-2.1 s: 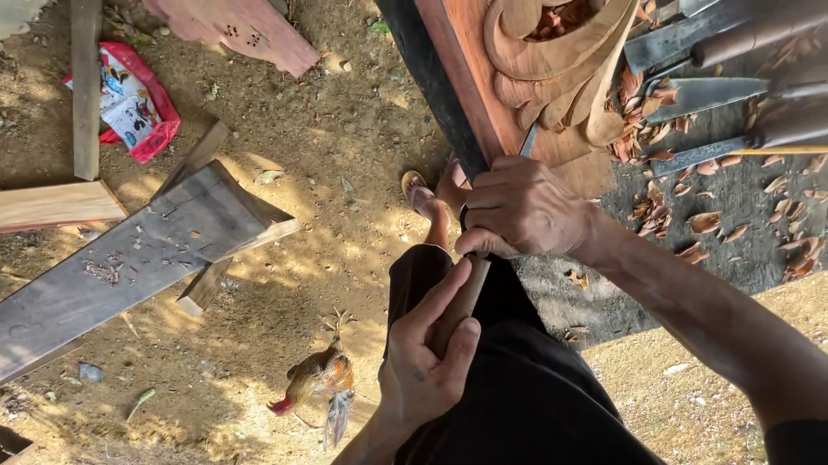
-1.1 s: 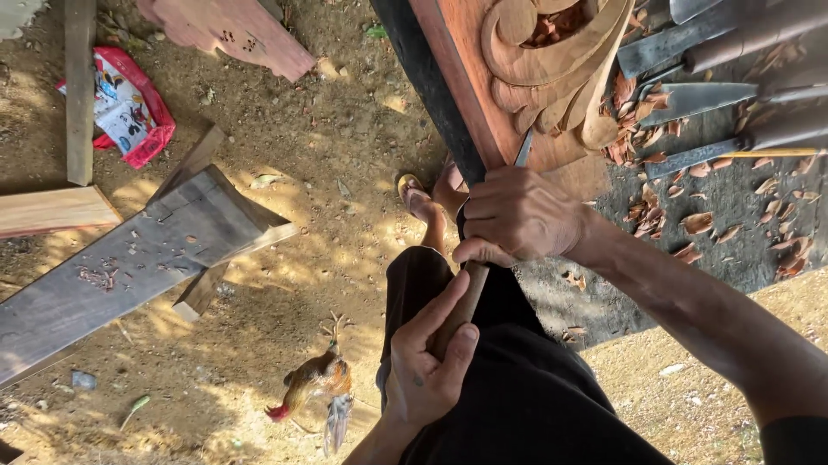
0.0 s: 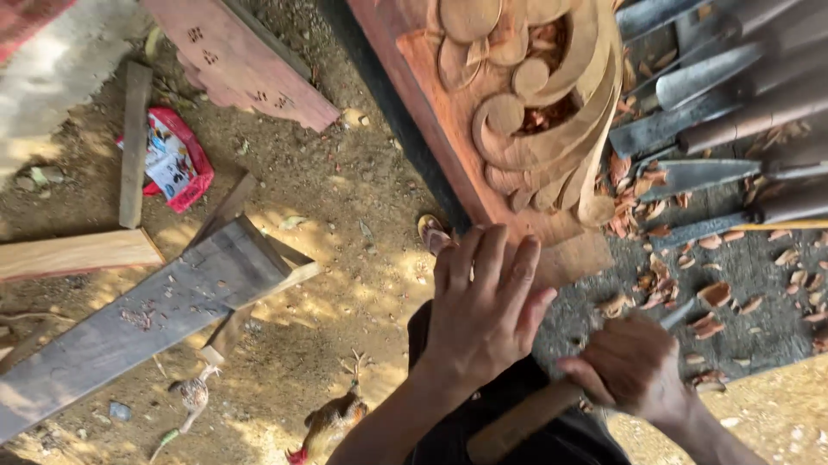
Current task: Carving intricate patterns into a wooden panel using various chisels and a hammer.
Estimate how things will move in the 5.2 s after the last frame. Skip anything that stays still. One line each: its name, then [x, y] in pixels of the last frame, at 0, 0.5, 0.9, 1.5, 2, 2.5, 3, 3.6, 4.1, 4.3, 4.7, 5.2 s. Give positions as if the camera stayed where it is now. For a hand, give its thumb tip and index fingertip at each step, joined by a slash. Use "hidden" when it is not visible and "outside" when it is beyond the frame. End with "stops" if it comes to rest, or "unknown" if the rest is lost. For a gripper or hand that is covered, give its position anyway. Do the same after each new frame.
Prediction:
long-handled narrow chisel: [585, 382] [571, 394] [578, 383] [714, 303] [770, 243] [805, 222] [769, 215] stops
left hand: [546, 296]/[534, 249] [555, 269]/[535, 212] [563, 266]/[547, 220] [557, 296]/[558, 231] [486, 273]/[527, 197] [444, 204]/[461, 185] outside outside outside outside outside [547, 37]/[536, 54]
right hand: [559, 364]/[594, 371] [556, 362]/[588, 375] [576, 358]/[605, 378] [735, 343]/[705, 312] [726, 268]/[776, 265] [749, 243]/[787, 241] unknown

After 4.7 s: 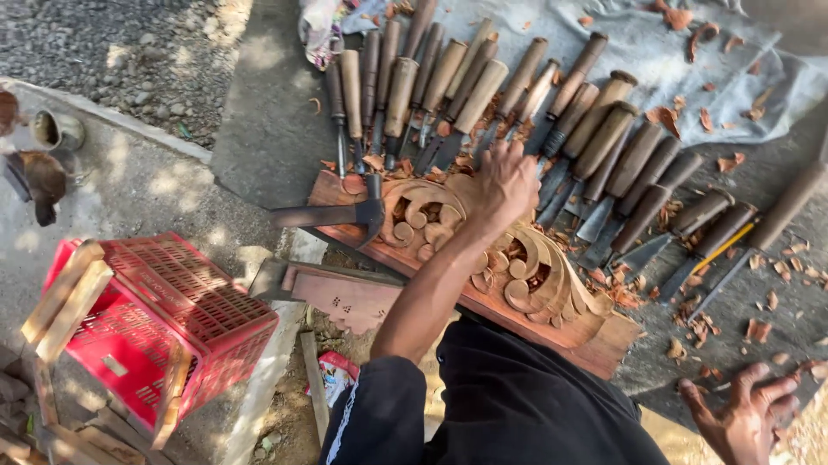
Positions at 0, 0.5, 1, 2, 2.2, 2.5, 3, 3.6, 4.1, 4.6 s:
short chisel with black ferrule: [554, 141] [581, 224] [576, 359] [585, 396] [582, 388] [576, 381] [572, 373] [562, 372] stops
left hand: [536, 181]/[527, 169] [551, 269]/[550, 272] [538, 393]/[532, 380] [584, 425]/[574, 414] [583, 416]/[576, 412] [578, 410]/[573, 406] [576, 406]/[569, 404] [563, 400]/[558, 397] [568, 408]/[563, 405] [569, 401]/[564, 403]
right hand: [680, 389]/[757, 363] [699, 354]/[734, 331] [589, 377]/[580, 328] [570, 420]/[546, 397] [565, 408]/[546, 393] [557, 403]/[542, 388] [556, 400]/[540, 386] [546, 394]/[538, 384] [554, 405]/[543, 388] [553, 390]/[548, 381]

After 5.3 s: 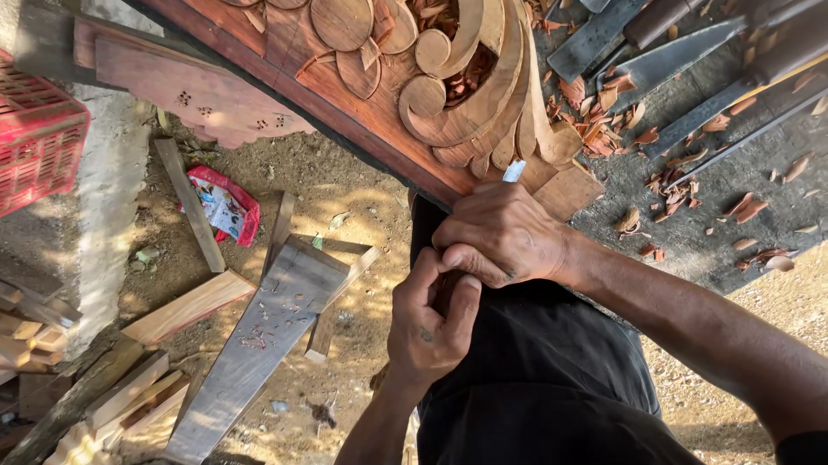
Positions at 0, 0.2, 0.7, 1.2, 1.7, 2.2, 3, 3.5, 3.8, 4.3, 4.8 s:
short chisel with black ferrule: [474, 238] [481, 236] [517, 315] [603, 342] [645, 312] [654, 302] [571, 318] [501, 251] stops
left hand: [471, 278]/[462, 281] [474, 283]/[472, 273] [455, 288]/[463, 272] [543, 149]/[558, 132] [567, 138]/[575, 125] [549, 215]/[556, 208] [520, 346]/[525, 299] [495, 297]/[490, 285] [493, 292]/[487, 285] stops
right hand: [448, 266]/[453, 250] [450, 263]/[456, 245] [483, 333]/[495, 304] [579, 328]/[576, 320] [631, 295]/[620, 288] [645, 282]/[629, 281] [542, 336]/[543, 295] [470, 278]/[468, 247] [470, 263]/[473, 251] [467, 264]/[480, 257] [473, 259]/[488, 255]

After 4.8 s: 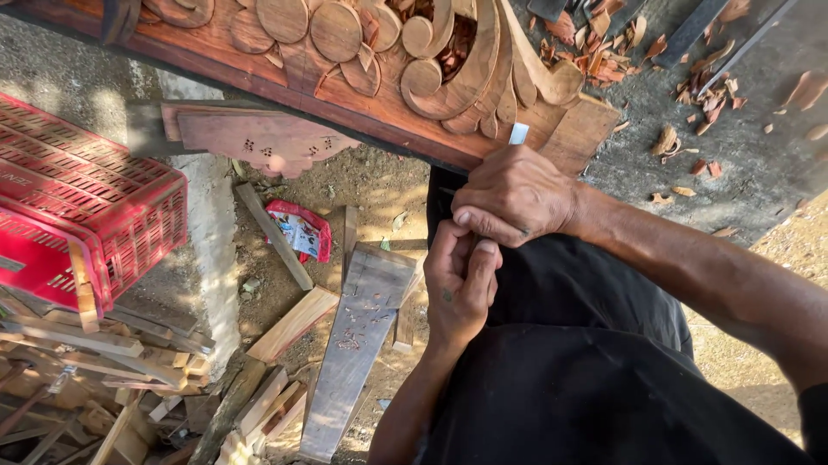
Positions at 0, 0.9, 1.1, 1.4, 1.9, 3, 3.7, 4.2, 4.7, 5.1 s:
short chisel with black ferrule: [492, 203] [496, 195] [496, 194] [523, 226] [629, 236] [632, 255] [494, 217] [487, 203] [489, 200] [556, 252]
left hand: [491, 238]/[489, 233] [500, 232]/[500, 234] [503, 233]/[502, 230] [512, 261]/[515, 251] [546, 166]/[511, 125] [555, 192]/[510, 147] [506, 243]/[496, 226] [497, 228]/[495, 224] [496, 228]/[492, 225] [526, 260]/[527, 250]
right hand: [460, 216]/[478, 211] [469, 215]/[491, 207] [473, 216]/[492, 207] [504, 243]/[511, 228] [632, 202]/[622, 212] [609, 244]/[610, 234] [474, 250]/[453, 224] [467, 220]/[453, 211] [469, 214]/[453, 207] [528, 264]/[518, 235]

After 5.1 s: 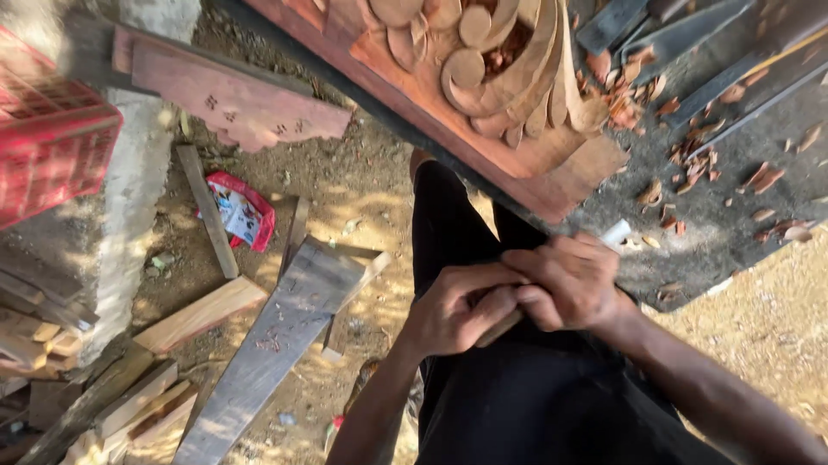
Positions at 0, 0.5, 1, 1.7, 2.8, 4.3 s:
short chisel with black ferrule: [550, 287] [609, 323] [691, 265] [811, 88] [799, 13] [799, 13]
dark-bladed flat chisel: [748, 59] [748, 59] [748, 59] [748, 59] [748, 59] [717, 139]
left hand: [511, 287]/[515, 276] [498, 210]/[510, 169] [472, 211]/[514, 159] [484, 204]/[526, 167] [481, 219]/[522, 171] outside
right hand: [515, 292]/[510, 258] [633, 275]/[613, 257] [754, 269]/[685, 229] [783, 86]/[772, 101] [750, 206]/[764, 197] [715, 135]/[740, 105]

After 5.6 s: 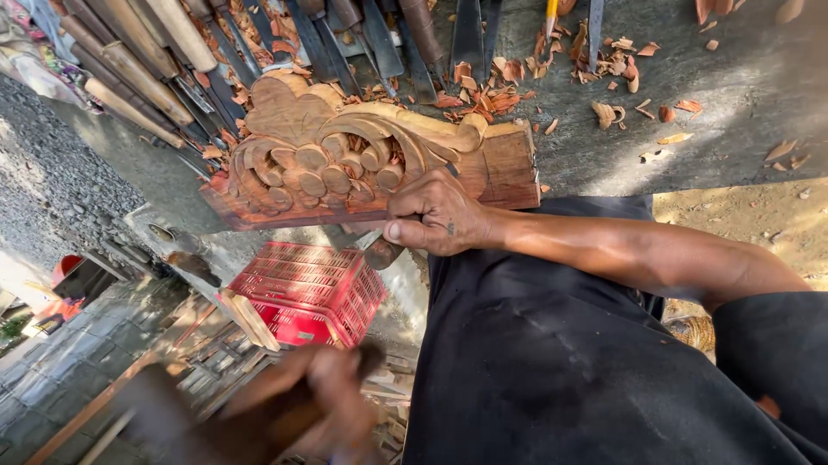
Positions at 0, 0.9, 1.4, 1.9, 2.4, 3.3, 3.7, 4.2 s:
dark-bladed flat chisel: [417, 217] [446, 224] [449, 206] [451, 198] [459, 227] [455, 192] [465, 204] [462, 205]
claw hammer: [201, 433] [354, 263] [294, 304] [333, 296] [344, 272] [347, 311] [342, 273] [372, 294]
left hand: [281, 367]/[270, 366] [380, 284]/[355, 276] [360, 294]/[337, 301] [380, 282]/[368, 295] [387, 288]/[368, 269] [390, 286]/[378, 297] [397, 279]/[360, 266] [417, 285]/[388, 280]
right hand: [388, 232]/[410, 229] [415, 215]/[433, 224] [420, 199]/[441, 213] [427, 187]/[437, 208] [428, 214]/[448, 230] [432, 178]/[447, 199] [432, 215]/[447, 224] [436, 199]/[452, 216]

